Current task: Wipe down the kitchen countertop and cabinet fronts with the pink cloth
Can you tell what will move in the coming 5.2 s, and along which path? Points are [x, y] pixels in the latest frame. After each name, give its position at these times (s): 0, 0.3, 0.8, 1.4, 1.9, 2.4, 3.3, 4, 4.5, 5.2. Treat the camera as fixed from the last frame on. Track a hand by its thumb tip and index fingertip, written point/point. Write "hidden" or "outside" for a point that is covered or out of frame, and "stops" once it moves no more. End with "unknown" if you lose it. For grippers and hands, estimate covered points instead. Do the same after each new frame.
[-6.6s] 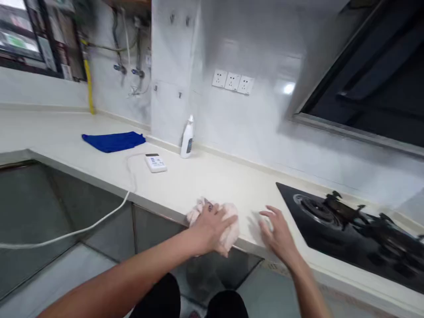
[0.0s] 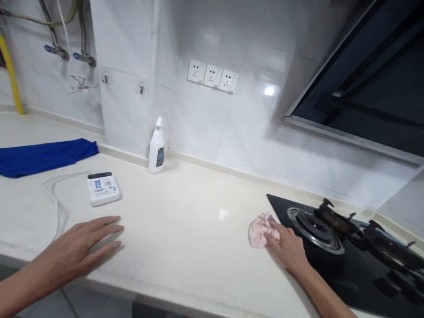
pink cloth: [263, 231] [252, 202] [150, 212] [262, 221] [168, 230] [242, 242] [120, 253] outside [345, 270] hidden
left hand: [114, 247]/[127, 230] [121, 250]/[131, 228] [115, 234]/[124, 215] [118, 233]/[124, 221] [118, 229]/[124, 218] [116, 231]/[122, 222] [110, 224]/[120, 216] [116, 224]/[117, 217] unknown
right hand: [267, 235]/[267, 223] [239, 193]/[245, 193] [124, 238]/[133, 213] [268, 226]/[268, 223] [143, 255]/[156, 235] [245, 256]/[244, 249] [88, 304]/[104, 261] outside [388, 276]/[388, 269] unknown

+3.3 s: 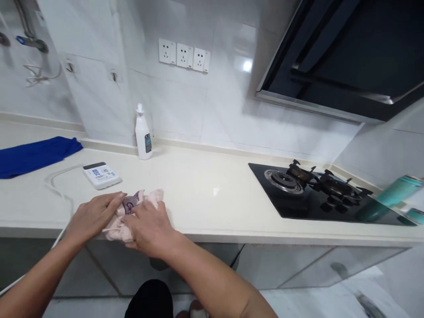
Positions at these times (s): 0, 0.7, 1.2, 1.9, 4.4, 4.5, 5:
pink cloth: [134, 215] [292, 228] [299, 201] hidden [209, 163] [205, 168] [237, 168]
right hand: [121, 246]/[123, 221] [293, 242]/[292, 231] [321, 197]/[323, 193] unknown

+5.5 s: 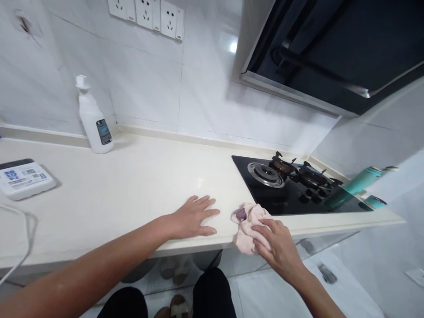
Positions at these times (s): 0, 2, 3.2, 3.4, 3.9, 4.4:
pink cloth: [251, 227] [311, 229] [315, 229] [273, 237] [318, 232] [303, 247]
left hand: [217, 231]/[218, 216] [204, 248]/[214, 230] [299, 246]/[291, 221] [293, 233]/[289, 216] [298, 234]/[293, 226] [220, 279]/[226, 259]
right hand: [258, 239]/[250, 229] [289, 236]/[302, 228] [309, 229]/[323, 232] [265, 240]/[276, 237] [318, 225]/[327, 228] unknown

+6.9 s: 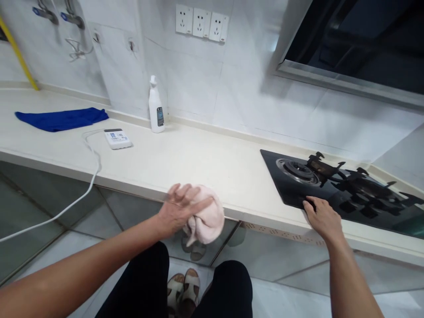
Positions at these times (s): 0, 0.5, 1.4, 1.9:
pink cloth: [202, 215] [193, 213] [210, 212] [108, 190]
left hand: [202, 213]/[212, 201] [200, 237]/[207, 204] [220, 220]/[230, 216] [120, 203]/[123, 187]
right hand: [306, 202]/[306, 199] [304, 202]/[305, 199] [238, 192]/[236, 190] [232, 198]/[233, 194]

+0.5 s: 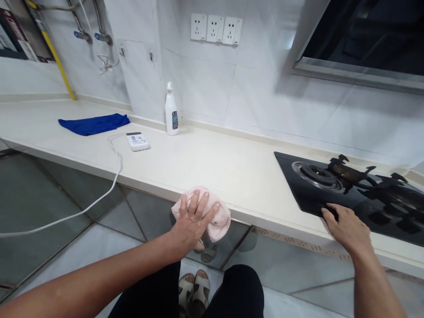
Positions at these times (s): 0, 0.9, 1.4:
pink cloth: [204, 213] [221, 214] [128, 187]
left hand: [211, 238]/[218, 205] [231, 222]/[241, 218] [139, 200]/[141, 185]
right hand: [323, 209]/[325, 206] [250, 194]/[247, 192] [244, 200]/[245, 197]

